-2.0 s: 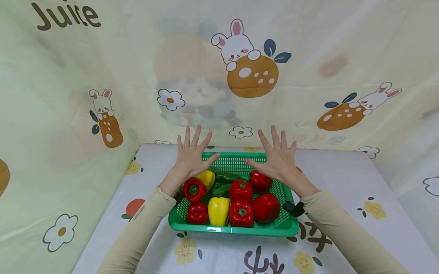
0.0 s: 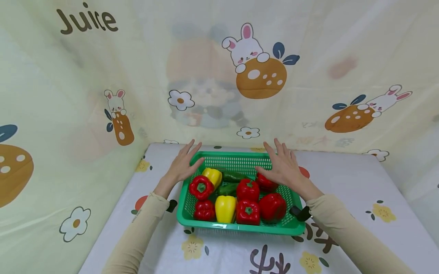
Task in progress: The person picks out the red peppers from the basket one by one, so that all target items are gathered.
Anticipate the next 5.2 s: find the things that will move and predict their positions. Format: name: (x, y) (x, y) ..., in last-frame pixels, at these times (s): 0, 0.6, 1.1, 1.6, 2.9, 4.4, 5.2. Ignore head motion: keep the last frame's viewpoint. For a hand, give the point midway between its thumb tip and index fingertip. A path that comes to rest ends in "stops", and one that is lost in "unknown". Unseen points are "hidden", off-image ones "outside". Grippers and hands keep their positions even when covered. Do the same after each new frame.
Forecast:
red bell pepper: (266, 182) (266, 182) (266, 182) (266, 182) (264, 178) (274, 158) (299, 149)
left hand: (210, 150) (209, 151) (207, 153) (207, 156) (206, 160) stops

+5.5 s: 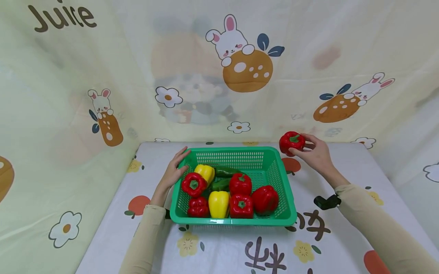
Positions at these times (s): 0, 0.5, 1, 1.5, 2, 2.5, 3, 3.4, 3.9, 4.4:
red bell pepper: (292, 143) (299, 148) (307, 155) (311, 159) stops
right hand: (301, 141) (307, 145) (315, 152) (319, 157) (320, 156) (314, 150) (281, 150) (245, 163) (210, 177) (202, 182)

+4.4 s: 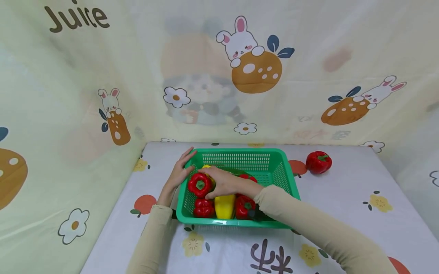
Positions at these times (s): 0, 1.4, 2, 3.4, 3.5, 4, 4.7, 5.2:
red bell pepper: (200, 184) (207, 182) (226, 170) (297, 157) (302, 158) (318, 168) (328, 177) (328, 180)
right hand: (209, 183) (213, 181) (231, 168) (303, 153) (308, 154) (324, 164) (333, 174) (332, 176)

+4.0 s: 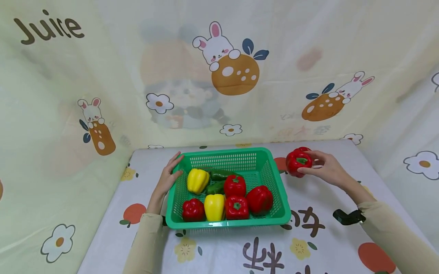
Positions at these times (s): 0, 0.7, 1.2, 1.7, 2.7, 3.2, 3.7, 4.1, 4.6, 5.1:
red bell pepper: (299, 164) (310, 172) stops
right hand: (307, 159) (316, 168) (315, 171) (316, 170) (318, 165) (305, 158) (266, 167) (246, 179) (239, 180) (238, 182)

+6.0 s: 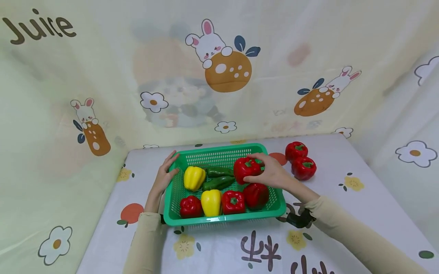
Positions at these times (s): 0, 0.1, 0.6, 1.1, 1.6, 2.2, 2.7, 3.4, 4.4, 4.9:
red bell pepper: (247, 170) (251, 168) (275, 159) (295, 162) (307, 171) (312, 180) (313, 182) (313, 183) (309, 183) (309, 183)
right hand: (253, 166) (257, 164) (282, 155) (302, 158) (311, 168) (315, 176) (314, 179) (314, 178) (285, 165) (247, 186)

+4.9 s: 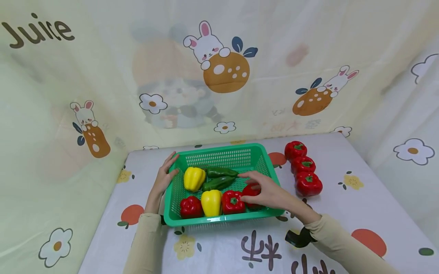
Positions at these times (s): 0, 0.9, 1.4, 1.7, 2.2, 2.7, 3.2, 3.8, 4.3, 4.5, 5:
red bell pepper: (233, 202) (232, 199) (235, 188) (242, 180) (248, 174) (255, 168) (263, 160) (278, 143) (297, 134) (305, 132) (317, 133)
right hand: (247, 186) (236, 196) (239, 183) (248, 175) (254, 169) (261, 163) (270, 155) (285, 139) (303, 130) (310, 129) (324, 130)

